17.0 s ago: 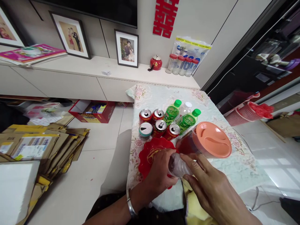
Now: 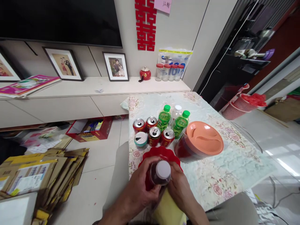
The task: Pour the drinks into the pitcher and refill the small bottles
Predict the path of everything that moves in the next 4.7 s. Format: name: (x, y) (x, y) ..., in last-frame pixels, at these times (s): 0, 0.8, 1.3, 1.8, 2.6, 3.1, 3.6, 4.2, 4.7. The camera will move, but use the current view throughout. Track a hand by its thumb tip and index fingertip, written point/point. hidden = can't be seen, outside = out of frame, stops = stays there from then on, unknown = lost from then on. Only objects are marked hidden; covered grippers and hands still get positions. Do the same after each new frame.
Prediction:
yellow cleaning cloth: (168, 209) (171, 200) (170, 196) (171, 201) (173, 207) (176, 204) (177, 203) stops
left hand: (155, 184)/(161, 161) (159, 180)/(160, 159) (164, 179)/(162, 158) (159, 180)/(160, 158) (164, 185)/(159, 154) (162, 185)/(159, 159) (157, 185)/(162, 158) (167, 188)/(160, 155) (162, 183)/(160, 162)
right hand: (169, 174)/(159, 159) (174, 171)/(164, 160) (169, 162)/(160, 158) unknown

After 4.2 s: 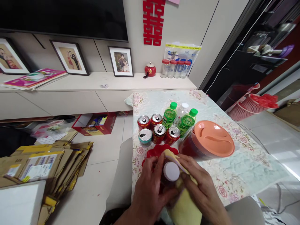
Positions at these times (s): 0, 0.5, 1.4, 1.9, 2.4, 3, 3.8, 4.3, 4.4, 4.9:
yellow cleaning cloth: (183, 201) (181, 201) (179, 197) (179, 199) (180, 196) (183, 198) (180, 200) (177, 195) (178, 195) (180, 200)
left hand: (170, 187)/(164, 153) (166, 181)/(164, 160) (171, 181)/(169, 159) (164, 181)/(164, 157) (161, 175)/(166, 158) (167, 184)/(165, 154) (167, 185)/(165, 158) (171, 180)/(165, 158) (170, 181)/(167, 159) (166, 195)/(167, 161)
right hand: (182, 172)/(170, 157) (182, 172)/(171, 157) (175, 178)/(167, 158) (177, 162)/(166, 160) (178, 158)/(166, 159) (182, 163)/(171, 157) (171, 175)/(168, 158) (182, 190)/(175, 183) (187, 181)/(177, 176) (176, 162)/(166, 166)

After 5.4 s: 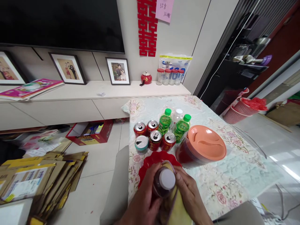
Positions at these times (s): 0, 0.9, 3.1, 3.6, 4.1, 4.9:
clear plastic bottle with white cap and white label: (164, 184) (158, 176) (169, 185) (166, 187) (163, 188) (162, 184)
yellow cleaning cloth: (177, 208) (177, 208) (183, 188) (186, 205) (168, 185) (174, 191)
left hand: (161, 198)/(162, 166) (154, 177)/(156, 157) (178, 206)/(169, 163) unknown
right hand: (174, 171)/(164, 166) (180, 182)/(173, 174) (183, 190)/(177, 178) (182, 181)/(171, 177) (171, 199)/(164, 189) (171, 176)/(165, 182)

